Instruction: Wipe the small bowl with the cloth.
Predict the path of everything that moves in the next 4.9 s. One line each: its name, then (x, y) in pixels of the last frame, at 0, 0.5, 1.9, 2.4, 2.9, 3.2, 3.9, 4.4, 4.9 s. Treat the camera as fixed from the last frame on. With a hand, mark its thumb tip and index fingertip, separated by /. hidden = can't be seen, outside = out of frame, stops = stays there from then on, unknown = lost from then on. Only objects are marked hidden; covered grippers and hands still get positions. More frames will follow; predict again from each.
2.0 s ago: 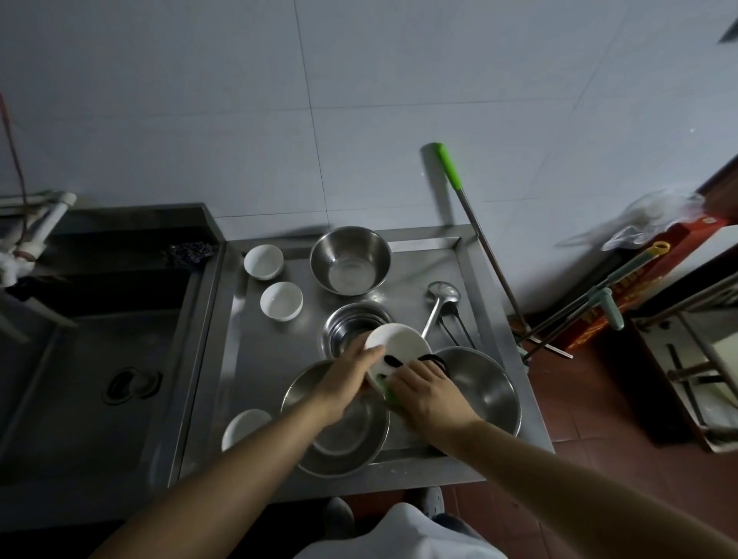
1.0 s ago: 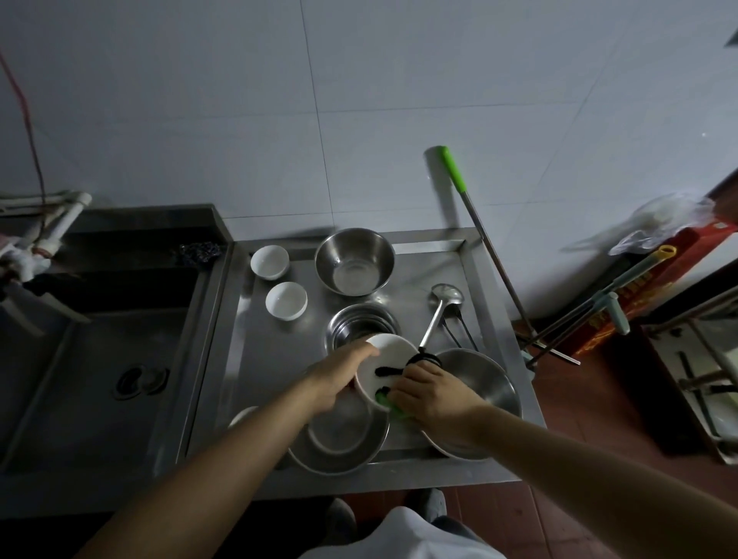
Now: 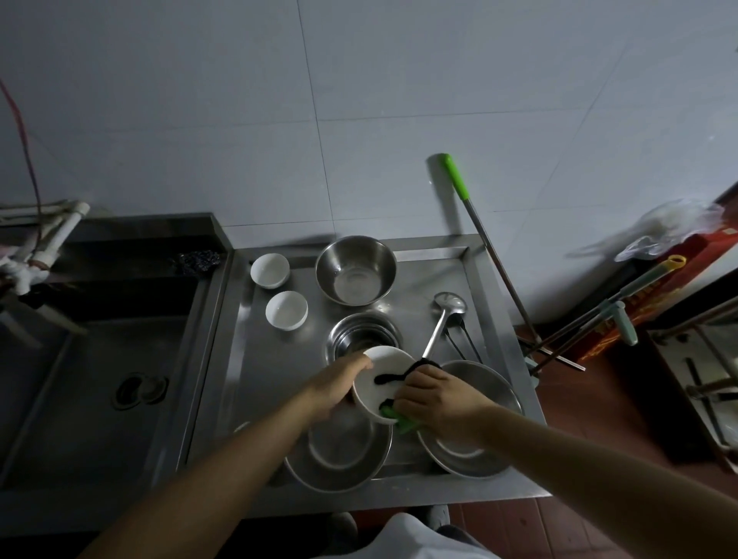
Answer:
small white bowl: (384, 383) (377, 375) (386, 366) (395, 358) (388, 336) (394, 343) (384, 336) (385, 333) (388, 348)
green cloth with black trim: (401, 407) (394, 399) (428, 354) (393, 323) (420, 320) (417, 347) (407, 314) (392, 311) (426, 369)
left hand: (375, 366)/(377, 377) (361, 364)/(364, 368) (374, 338)/(385, 342) (385, 325)/(400, 331) (360, 320)/(388, 322) (388, 322)/(398, 329) (358, 318)/(379, 320) (385, 325)/(392, 333) (394, 381)/(386, 374)
right hand: (410, 418)/(397, 406) (406, 408)/(391, 397) (435, 324)/(411, 325) (405, 322)/(390, 309) (419, 327)/(416, 308) (420, 310)/(399, 324) (411, 326)/(405, 308) (398, 318)/(387, 306) (409, 348)/(411, 345)

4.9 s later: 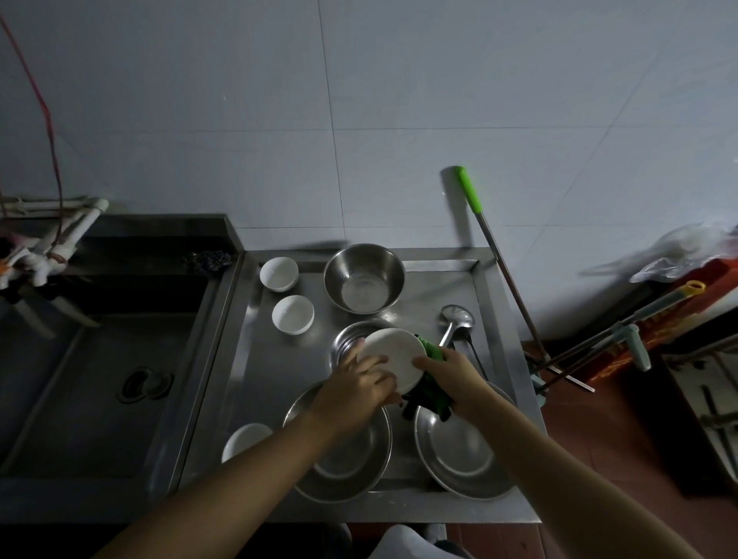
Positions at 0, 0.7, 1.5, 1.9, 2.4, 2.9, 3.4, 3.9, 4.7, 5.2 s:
small white bowl: (392, 360) (308, 397) (255, 452) (250, 453) (251, 459) stops
small white bowl: (293, 315) (293, 315) (293, 315) (293, 315) (293, 315) (293, 315) (297, 319) (333, 363) (360, 406) (361, 398)
green cloth with black trim: (429, 384) (354, 395) (350, 433) (357, 444) (349, 421) (333, 388) (340, 386) (373, 365) (356, 460) (354, 434)
left hand: (396, 394)/(388, 387) (278, 414)/(274, 397) (213, 471)/(218, 454) (217, 455)/(217, 453) (236, 405)/(243, 400) (270, 321)/(265, 318) (281, 322)/(283, 310) (313, 358)/(315, 347) (341, 392)/(347, 384) (348, 375)/(360, 368)
right hand: (413, 362)/(415, 359) (336, 380)/(343, 380) (351, 420)/(352, 414) (364, 437)/(365, 433) (348, 417)/(352, 406) (338, 395)/(342, 372) (342, 386)/(351, 371) (379, 381)/(372, 350) (340, 448)/(349, 450) (349, 465)/(343, 422)

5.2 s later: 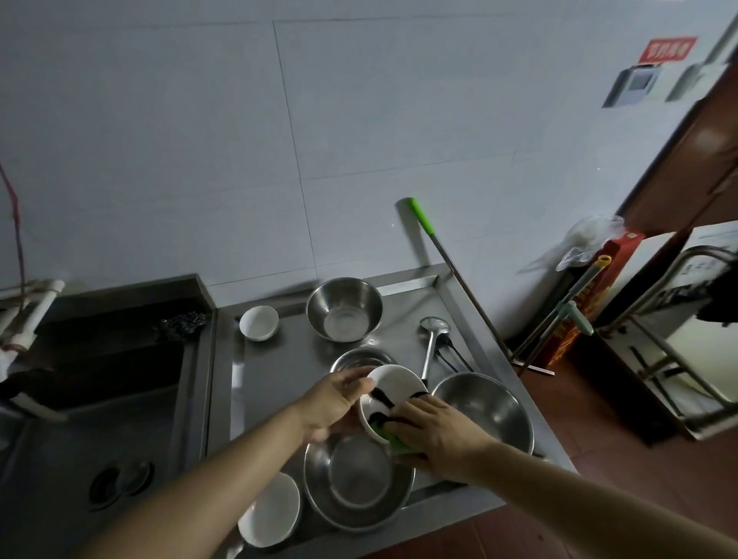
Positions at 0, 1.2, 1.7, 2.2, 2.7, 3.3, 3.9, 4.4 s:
small white bowl: (391, 400) (393, 429) (394, 412) (398, 400) (401, 388) (389, 404) (379, 425) (381, 413)
green cloth with black trim: (394, 433) (403, 454) (404, 444) (397, 437) (388, 422) (391, 443) (393, 458) (388, 448)
left hand: (376, 381)/(385, 372) (384, 413)/(397, 412) (384, 397)/(377, 404) (383, 395)/(385, 401) (383, 384)/(386, 390) (376, 393)/(371, 399) (368, 405)/(367, 409) (365, 407)/(366, 419)
right hand: (397, 462)/(381, 426) (406, 465)/(403, 450) (399, 458)/(401, 439) (391, 451)/(397, 432) (380, 438)/(388, 419) (388, 455)/(388, 434) (391, 464)/(389, 447) (384, 462)/(382, 437)

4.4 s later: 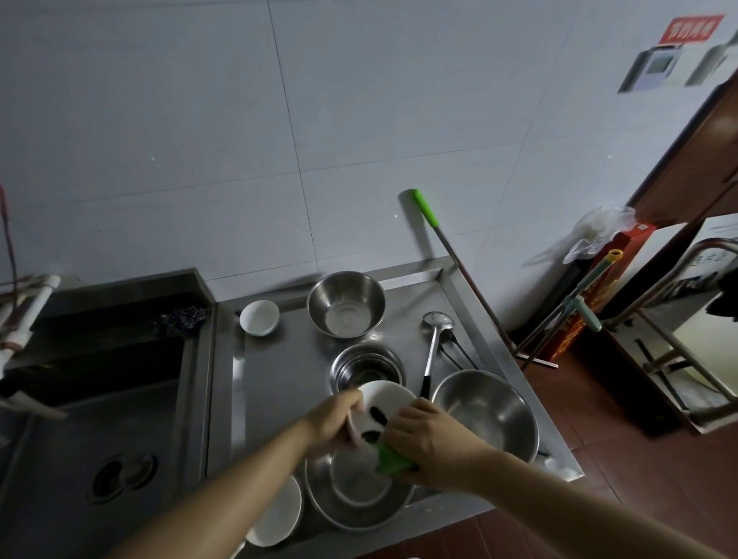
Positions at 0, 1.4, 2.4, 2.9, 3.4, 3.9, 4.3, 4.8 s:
small white bowl: (383, 416) (392, 395) (396, 386) (397, 382) (392, 393) (387, 393) (370, 411) (283, 471)
green cloth with black trim: (391, 454) (397, 355) (400, 358) (434, 391) (430, 396) (376, 424) (381, 433) (317, 474)
left hand: (367, 411)/(368, 423) (389, 356)/(409, 360) (388, 356)/(409, 360) (373, 359)/(394, 363) (363, 358)/(388, 378) (369, 374)/(382, 373) (354, 405)/(371, 390) (241, 486)/(245, 464)
right hand: (387, 469)/(384, 442) (397, 370)/(387, 351) (397, 378)/(394, 354) (441, 354)/(417, 360) (407, 386)/(404, 375) (371, 456)/(370, 418) (410, 450)/(387, 441) (351, 480)/(327, 467)

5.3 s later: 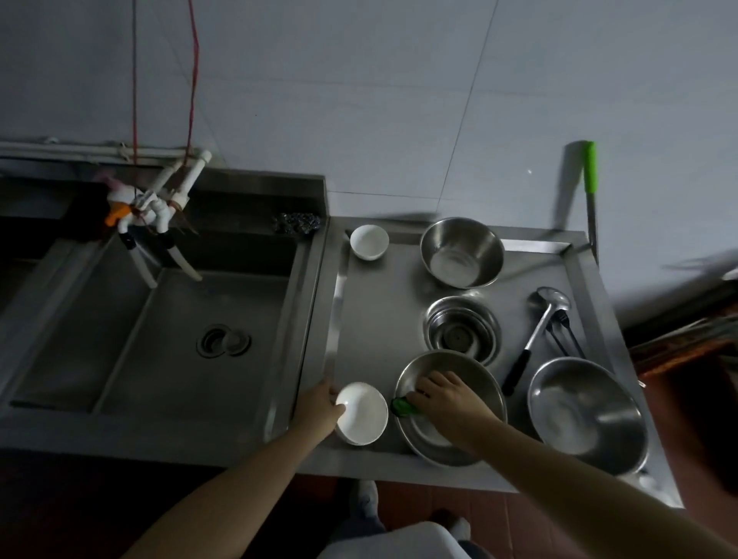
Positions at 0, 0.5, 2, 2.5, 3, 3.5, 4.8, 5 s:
small white bowl: (369, 242) (369, 242) (375, 249) (436, 319) (449, 335) (445, 353) (449, 348) (452, 342)
green cloth with black trim: (404, 407) (411, 395) (416, 294) (456, 290) (444, 376) (440, 393) (458, 386) (437, 378)
left hand: (341, 408)/(337, 399) (355, 389)/(346, 379) (363, 257)/(361, 250) (422, 314)/(414, 308) (426, 332)/(434, 318) (425, 334)/(440, 329) (436, 344)/(451, 341) (430, 348)/(442, 329)
right hand: (434, 421)/(416, 404) (440, 411)/(422, 392) (419, 309)/(416, 289) (459, 306)/(460, 281) (439, 401)/(423, 354) (438, 406)/(431, 379) (460, 384)/(455, 377) (443, 401)/(442, 382)

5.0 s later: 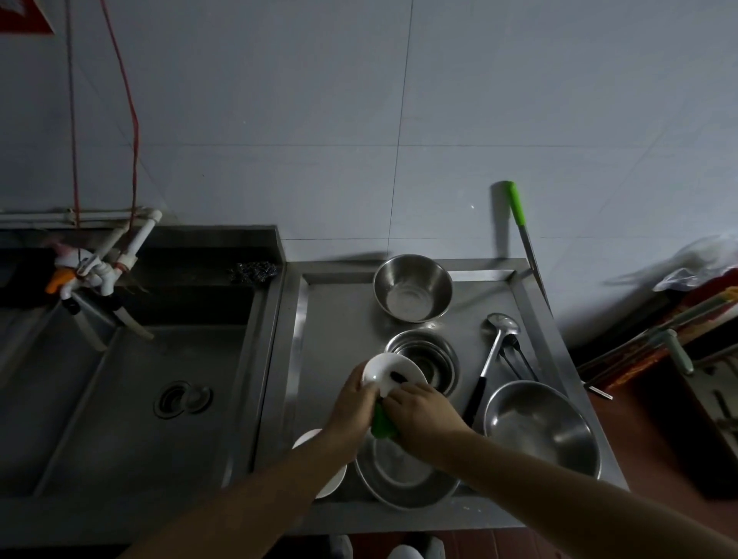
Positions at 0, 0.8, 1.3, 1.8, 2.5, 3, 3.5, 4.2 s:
small white bowl: (392, 380) (373, 412) (373, 391) (376, 382) (370, 407) (375, 386) (379, 349) (364, 368)
green cloth with black trim: (383, 417) (394, 439) (378, 424) (378, 422) (397, 418) (418, 373) (389, 349) (363, 346)
left hand: (373, 388)/(384, 368) (360, 397)/(370, 398) (354, 377)/(362, 378) (362, 378)/(373, 369) (365, 373)/(370, 368) (376, 359)/(384, 369) (357, 333)/(382, 343) (364, 352)/(382, 355)
right hand: (390, 441)/(388, 421) (398, 434)/(387, 432) (374, 441)/(359, 408) (384, 435)/(377, 416) (391, 428)/(383, 411) (412, 356)/(404, 348) (379, 365)/(382, 338) (364, 357)/(363, 339)

